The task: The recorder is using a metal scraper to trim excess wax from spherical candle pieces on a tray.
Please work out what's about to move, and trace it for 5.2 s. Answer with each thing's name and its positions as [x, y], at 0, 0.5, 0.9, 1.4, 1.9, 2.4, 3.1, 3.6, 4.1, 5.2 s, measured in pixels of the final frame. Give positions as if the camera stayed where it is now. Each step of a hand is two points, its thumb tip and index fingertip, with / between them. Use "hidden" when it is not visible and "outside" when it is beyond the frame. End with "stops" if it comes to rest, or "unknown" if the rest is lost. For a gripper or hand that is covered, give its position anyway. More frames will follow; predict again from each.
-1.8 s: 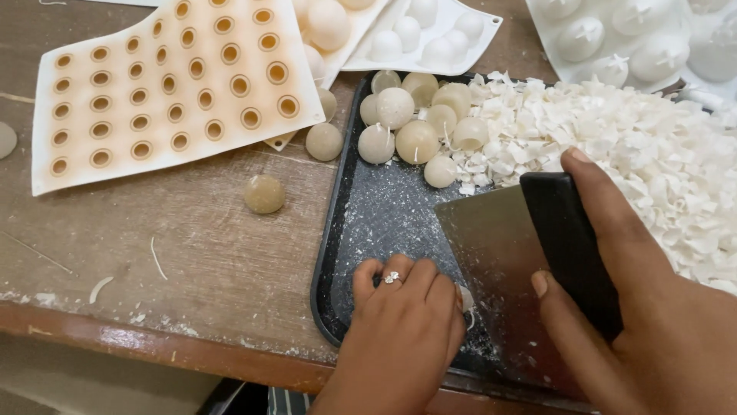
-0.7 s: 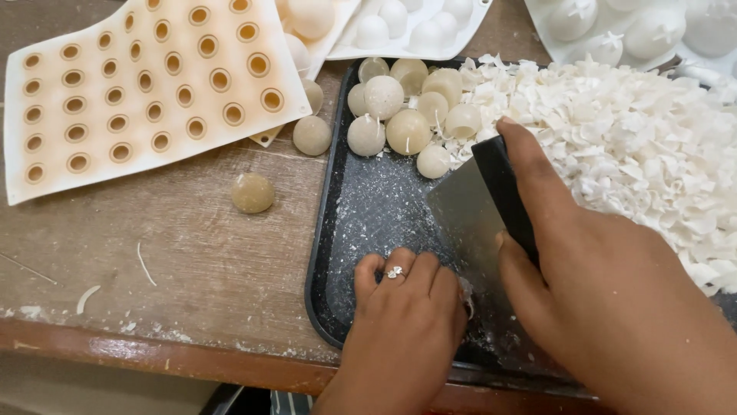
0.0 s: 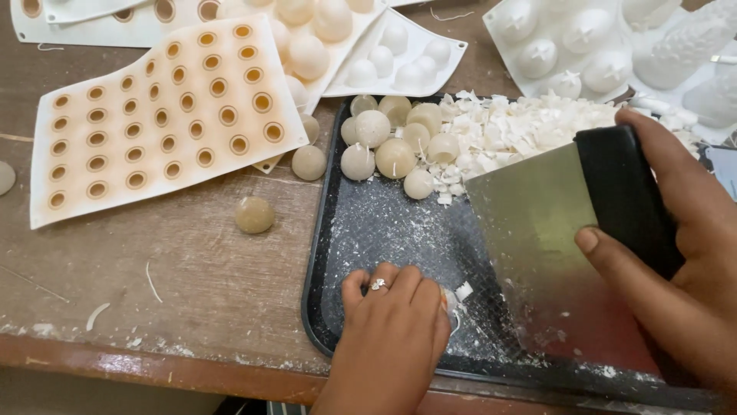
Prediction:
metal scraper with black handle: [576, 248] [493, 272] [539, 238] [490, 266] [480, 263] [469, 258] [535, 241] [492, 266] [486, 260] [464, 256]
right hand: [589, 233]/[626, 113] [517, 292]/[500, 185] [560, 247]/[578, 128] [516, 285]/[521, 167] [508, 278]/[510, 161] [501, 279]/[498, 163] [547, 245]/[554, 135] [510, 282]/[528, 167] [513, 281]/[522, 166] [495, 288]/[495, 177]

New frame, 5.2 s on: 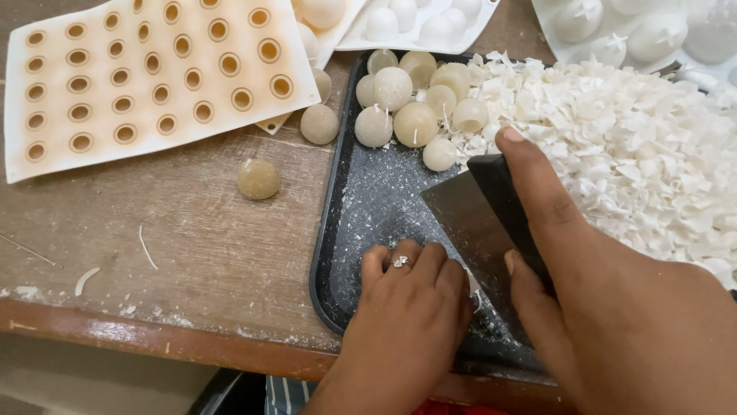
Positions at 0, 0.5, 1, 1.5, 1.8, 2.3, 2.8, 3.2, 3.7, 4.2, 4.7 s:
metal scraper with black handle: [491, 240] [487, 239] [486, 239] [469, 235] [507, 246] [623, 252] [663, 241] [640, 246] [559, 255] [537, 244] [518, 243]
left hand: [461, 300]/[452, 293] [461, 299]/[451, 290] [464, 304]/[454, 288] [463, 299]/[455, 288] [469, 309]/[456, 298] [469, 296]/[454, 296] [483, 292]/[452, 277] [481, 287]/[462, 294] [479, 299]/[464, 297] [471, 302]/[463, 297] [464, 300]/[467, 295]
right hand: [522, 274]/[531, 156] [525, 274]/[530, 152] [517, 281]/[522, 156] [500, 273]/[487, 159] [529, 259]/[524, 145] [639, 239]/[702, 115] [677, 229]/outside [649, 242]/[730, 125] [567, 263]/[610, 144] [561, 262]/[581, 132] [527, 257]/[537, 138]

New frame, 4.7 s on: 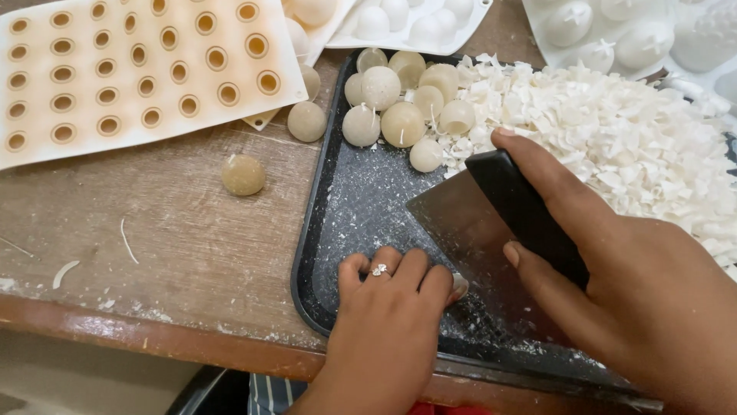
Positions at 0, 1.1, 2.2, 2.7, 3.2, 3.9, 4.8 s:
metal scraper with black handle: [497, 244] [543, 250] [487, 254] [553, 254] [522, 252] [494, 256] [592, 247]
left hand: [442, 300]/[446, 295] [445, 301]/[449, 294] [444, 303]/[450, 296] [452, 306]/[448, 301] [446, 308]/[448, 298] [437, 310]/[454, 298] [459, 306]/[450, 303]
right hand: [506, 258]/[520, 139] [564, 256]/[605, 134] [513, 277]/[501, 166] [566, 250]/[594, 129] [535, 263]/[561, 140] [525, 279]/[526, 159] [606, 241]/[651, 118]

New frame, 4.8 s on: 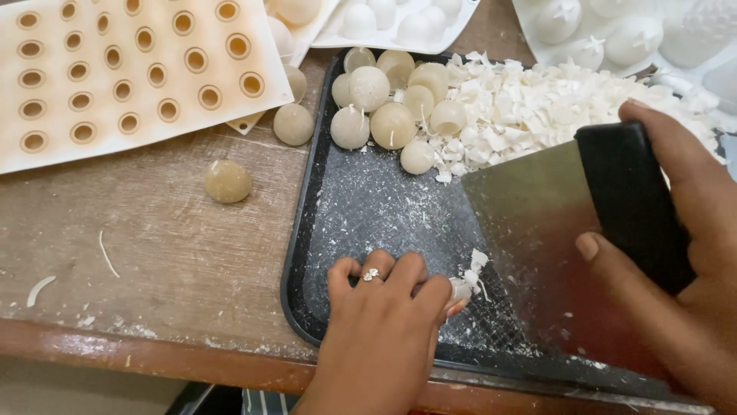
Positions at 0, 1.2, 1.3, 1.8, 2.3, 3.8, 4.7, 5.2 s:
metal scraper with black handle: [578, 244] [509, 259] [502, 260] [474, 253] [484, 238] [650, 216] [522, 257] [515, 246]
right hand: [592, 238]/[632, 115] [538, 277]/[560, 159] [530, 279]/[550, 161] [496, 283]/[501, 162] [510, 251]/[520, 136] [656, 214]/[683, 82] [529, 267]/[571, 146] [532, 264]/[549, 143]

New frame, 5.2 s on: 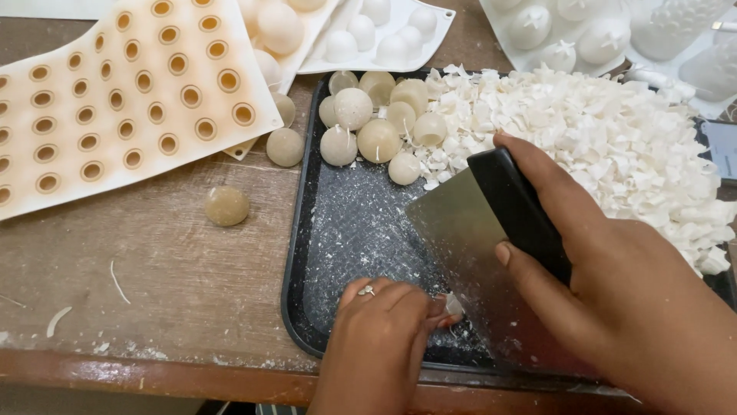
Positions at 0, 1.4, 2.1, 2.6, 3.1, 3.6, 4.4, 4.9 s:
metal scraper with black handle: [495, 248] [629, 215] [602, 214] [557, 210] [560, 243] [543, 275] [488, 265] [502, 267]
left hand: [440, 317]/[432, 318] [444, 319]/[433, 321] [448, 319]/[434, 320] [450, 322]/[437, 320] [483, 358]/[436, 311] [452, 330]/[440, 299] [431, 320]/[435, 317] [434, 325]/[437, 321]
right hand: [512, 264]/[519, 146] [641, 200]/[688, 63] [611, 207]/[664, 73] [579, 208]/[614, 80] [577, 243]/[604, 121] [553, 277]/[580, 156] [512, 279]/[515, 157] [517, 263]/[531, 146]

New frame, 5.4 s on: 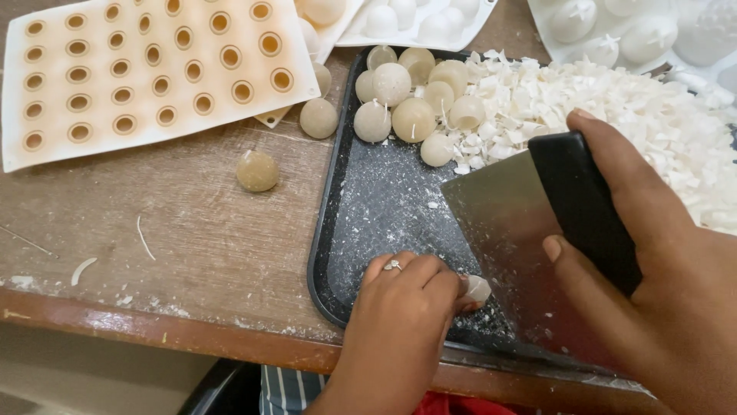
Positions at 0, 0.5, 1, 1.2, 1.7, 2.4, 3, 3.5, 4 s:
metal scraper with black handle: [541, 242] [524, 234] [492, 234] [479, 234] [463, 225] [522, 244] [537, 225] [516, 227] [584, 209]
right hand: [555, 243]/[585, 122] [540, 246]/[555, 115] [504, 255]/[500, 129] [500, 256]/[495, 140] [484, 264]/[466, 155] [544, 254]/[561, 129] [558, 236]/[562, 117] [537, 240]/[537, 122] [601, 207]/[627, 91]

